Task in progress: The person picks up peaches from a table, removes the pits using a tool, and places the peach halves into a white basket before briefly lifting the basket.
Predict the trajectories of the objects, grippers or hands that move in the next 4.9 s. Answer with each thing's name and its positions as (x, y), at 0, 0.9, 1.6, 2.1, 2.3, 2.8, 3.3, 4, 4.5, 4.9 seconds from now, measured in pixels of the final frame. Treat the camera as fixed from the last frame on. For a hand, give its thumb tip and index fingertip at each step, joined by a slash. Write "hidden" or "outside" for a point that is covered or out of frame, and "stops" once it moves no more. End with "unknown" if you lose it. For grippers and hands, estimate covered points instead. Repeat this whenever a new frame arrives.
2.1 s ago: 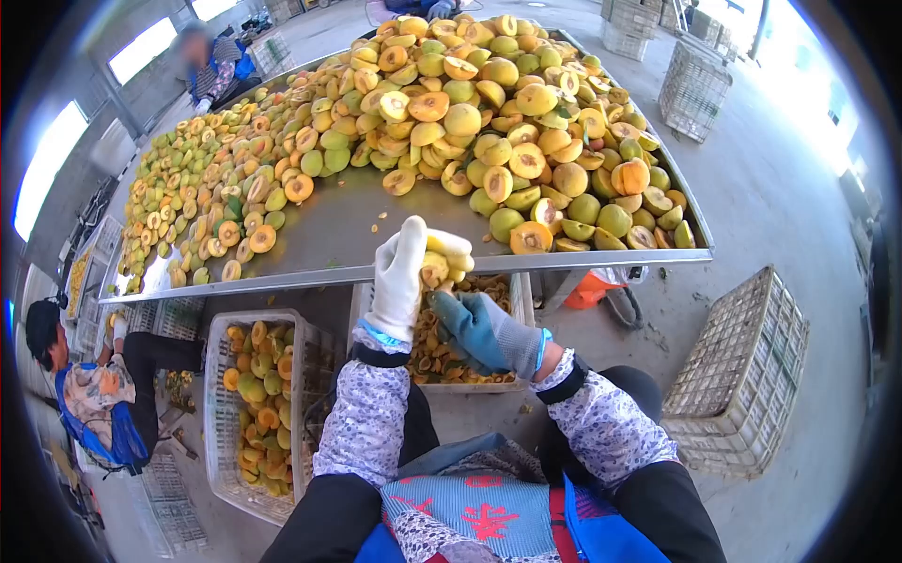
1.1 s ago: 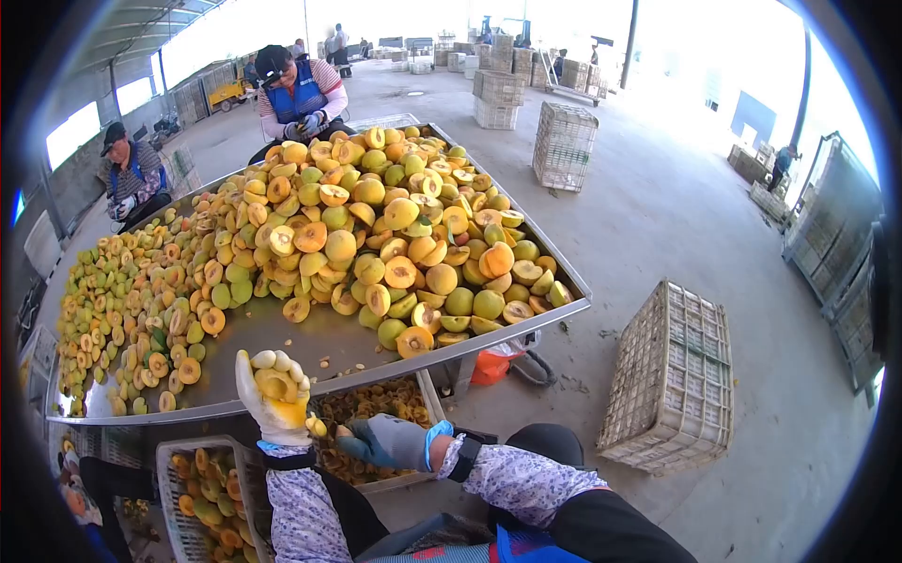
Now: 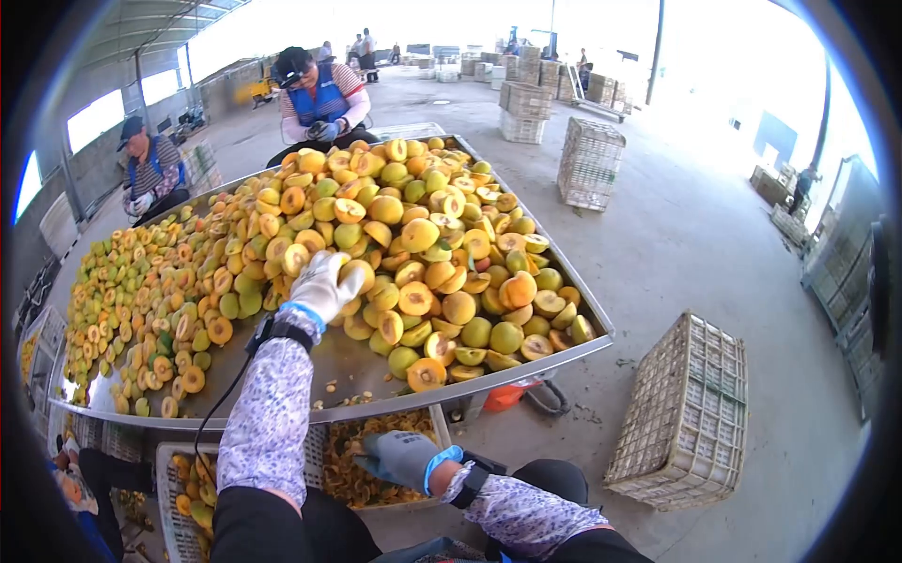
metal pitting tool: hidden (360, 378) (327, 401) (314, 406) (319, 408) (322, 425) hidden hidden hidden hidden
orange-yellow peach half with red blush: (357, 276) (334, 378) (313, 389) (313, 398) (320, 398) (324, 413) (194, 465) hidden hidden hidden
bruised orange peach piece: hidden (265, 378) (265, 378) (265, 378) (265, 378) (265, 378) (265, 378) (266, 369) (316, 442) hidden
left hand: (358, 276)/(343, 256) (341, 373)/(337, 348) (281, 366)/(306, 351) (281, 370)/(311, 367) (292, 370)/(320, 373) (300, 373)/(333, 388) (197, 452)/(201, 456) (282, 388)/(270, 368) (328, 448)/(322, 422) (339, 371)/(329, 333)
right hand: (360, 459)/(375, 454) (345, 394)/(345, 392) (322, 412)/(330, 414) (319, 418)/(325, 445) (325, 417)/(332, 455) (331, 442)/(342, 479) (370, 480)/(382, 470) (361, 474)/(371, 463) (376, 454)/(387, 444) (375, 459)/(386, 449)

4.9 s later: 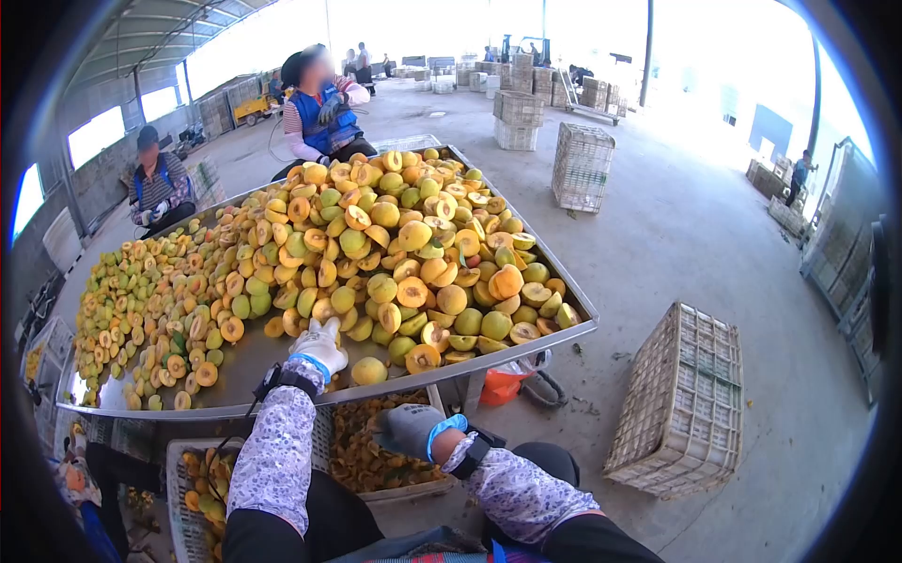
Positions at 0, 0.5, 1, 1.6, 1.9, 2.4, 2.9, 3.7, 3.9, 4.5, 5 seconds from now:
metal pitting tool: hidden (363, 368) (376, 339) (343, 365) (341, 374) (345, 380) hidden hidden hidden hidden hidden
yellow peach half: (333, 335) (330, 349) (352, 356) (338, 359) (339, 367) (341, 366) (340, 372) (325, 385) (280, 375) (193, 437) hidden
left hand: (343, 358)/(334, 325) (350, 360)/(327, 319) (340, 343)/(352, 324) (305, 343)/(330, 328) (307, 345)/(336, 335) (321, 334)/(340, 331) (330, 342)/(351, 357) (301, 350)/(324, 364) (250, 338)/(270, 336) (202, 432)/(192, 431) (304, 325)/(284, 300)
right hand: (376, 437)/(386, 429) (358, 377)/(364, 382) (361, 351)/(357, 371) (343, 381)/(353, 381) (346, 390)/(358, 389) (344, 387)/(343, 399) (343, 393)/(346, 433) (345, 431)/(348, 440) (372, 439)/(383, 434) stops

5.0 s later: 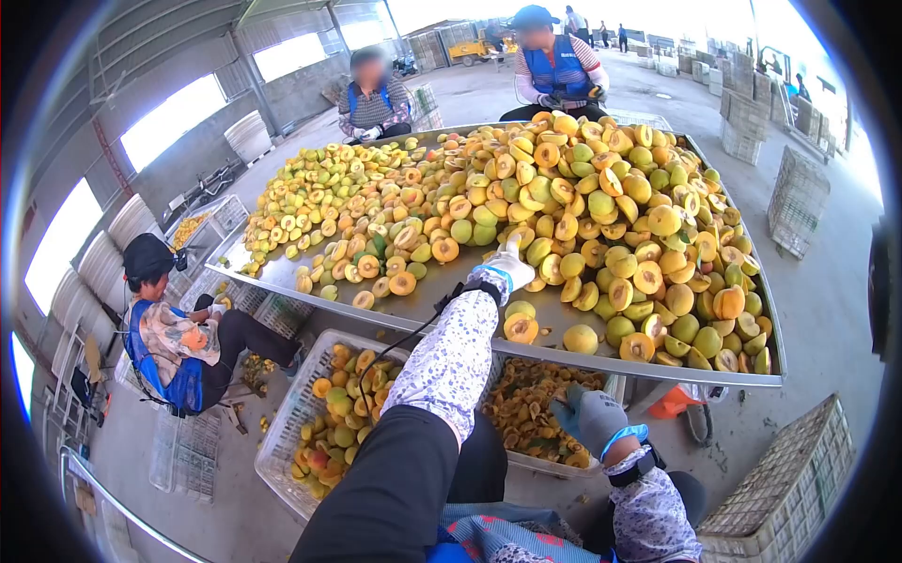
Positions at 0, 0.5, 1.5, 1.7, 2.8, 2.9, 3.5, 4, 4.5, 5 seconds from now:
metal pitting tool: hidden hidden (564, 333) (557, 336) (553, 358) (553, 358) hidden hidden (585, 325) (566, 335)
yellow peach half: hidden (527, 285) (559, 327) (553, 330) (563, 349) (562, 350) (414, 346) hidden hidden hidden
pale yellow peach half: hidden hidden (501, 278) (501, 278) (501, 278) (501, 278) (501, 278) (502, 272) (573, 319) (565, 324)
left hand: (530, 270)/(514, 239) (533, 292)/(524, 271) (538, 296)/(571, 294) (531, 294)/(560, 299) (561, 300)/(578, 333) (572, 305)/(580, 344) (416, 308)/(428, 323) (511, 279)/(488, 264) (564, 294)/(575, 299) (544, 291)/(580, 297)
right hand: (558, 405)/(571, 405) (543, 410)/(558, 409) (562, 348)/(566, 355) (553, 352)/(550, 357) (560, 361)/(543, 407) (559, 366)/(549, 411) (554, 412)/(566, 411) (544, 395)/(554, 395) (573, 344)/(560, 353) (562, 353)/(569, 360)

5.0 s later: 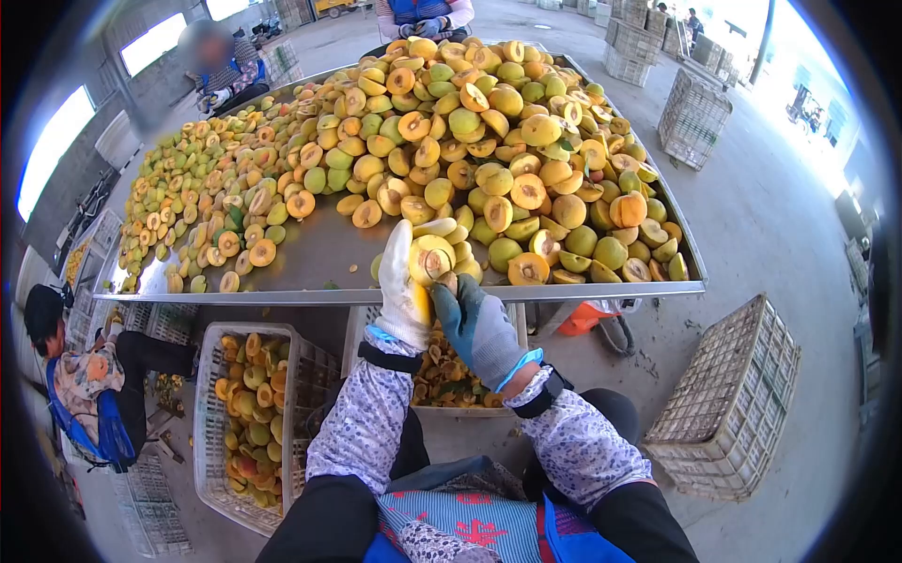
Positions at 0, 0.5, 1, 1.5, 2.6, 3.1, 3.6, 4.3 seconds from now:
metal pitting tool: (438, 270) (436, 286) (439, 293) (439, 286) hidden hidden (445, 276) (426, 283)
pale yellow peach half: (431, 259) (435, 275) (439, 281) (442, 274) (254, 293) hidden hidden hidden
yellow peach half: (419, 241) (419, 241) (419, 241) (419, 241) (419, 241) (418, 226) (434, 267) (416, 279)
left hand: (401, 225)/(447, 224) (409, 233)/(456, 246) (416, 223)/(462, 243) (410, 222)/(454, 243) (265, 287)/(264, 283) (431, 237)/(407, 213) (398, 235)/(439, 227) (390, 235)/(425, 242)
right hand: (437, 292)/(449, 298) (436, 307)/(447, 307) (439, 303)/(430, 324) (439, 298)/(435, 348) (436, 337)/(452, 337) (447, 327)/(456, 326) (446, 294)/(451, 299) (428, 300)/(429, 342)

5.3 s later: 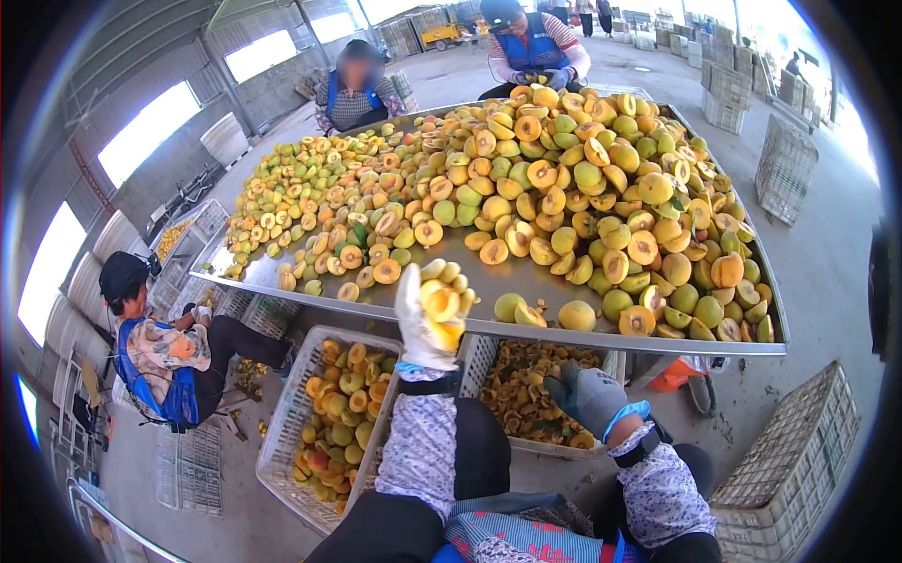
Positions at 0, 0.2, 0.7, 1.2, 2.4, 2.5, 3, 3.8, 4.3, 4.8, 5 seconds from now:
metal pitting tool: hidden hidden hidden hidden (562, 336) (559, 341) (561, 331) (562, 340) (565, 337) (557, 358) hidden
yellow peach half: (440, 301) (372, 342) hidden hidden hidden hidden hidden hidden hidden hidden hidden
round yellow peach half: (576, 317) (576, 317) (576, 317) (571, 273) (562, 323) (561, 325) (559, 323) (565, 326) (569, 324) (570, 342) (572, 347)
left hand: (409, 265)/(435, 265) (362, 312)/(379, 320) (524, 290)/(511, 279) (586, 286)/(579, 267) (551, 287)/(577, 296) (554, 282)/(580, 294) (534, 291)/(564, 291) (551, 292)/(575, 297) (558, 294)/(578, 299) (572, 296)/(589, 336) (590, 311)/(592, 350)
right hand: (549, 385)/(563, 383) (548, 388)/(561, 384) (547, 390)/(557, 389) (562, 378)/(569, 372) (559, 352)/(558, 350) (554, 358)/(552, 355) (556, 348)/(555, 342) (552, 352)/(539, 354) (562, 348)/(542, 369) (559, 360)/(554, 396) (558, 375)/(555, 408)

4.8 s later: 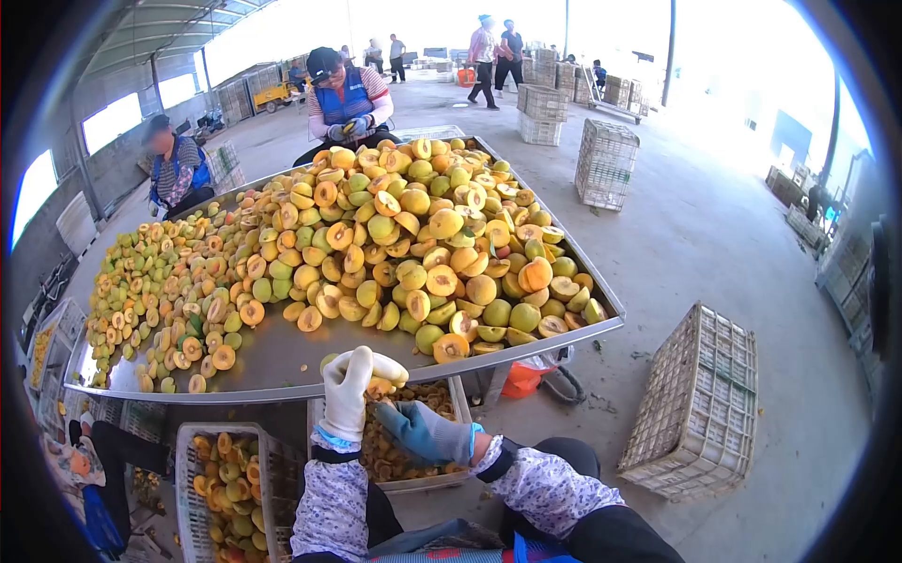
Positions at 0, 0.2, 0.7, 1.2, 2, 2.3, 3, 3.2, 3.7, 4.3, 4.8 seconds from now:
white plastic basket of peach halves: (235, 495) (235, 495) (235, 495) (235, 495) (235, 495) (235, 495) (235, 495) (235, 495) (235, 495) (240, 519) (246, 518)
round yellow peach half: (378, 384) (382, 388) (255, 385) hidden hidden hidden hidden hidden hidden hidden hidden
green peach half: hidden hidden hidden (321, 486) (321, 486) (321, 486) (305, 494) (300, 497) (284, 504) hidden hidden
left hand: (362, 345)/(392, 374) (385, 353)/(401, 386) (218, 358)/(252, 352) (253, 558)/(240, 541) (253, 490)/(248, 479) (246, 548)/(240, 538) (320, 486)/(315, 475) (336, 481)/(331, 473) (295, 510)/(280, 496) (185, 526)/(179, 531) (185, 514)/(185, 525)
right hand: (375, 402)/(387, 435) (378, 415)/(391, 444) (405, 445)/(418, 438) (402, 467)/(415, 462) (390, 465)/(406, 459) (390, 467)/(407, 460) (397, 446)/(408, 440) (391, 451)/(401, 445) (343, 449)/(345, 449) (248, 466)/(258, 469) (266, 459)/(270, 462)

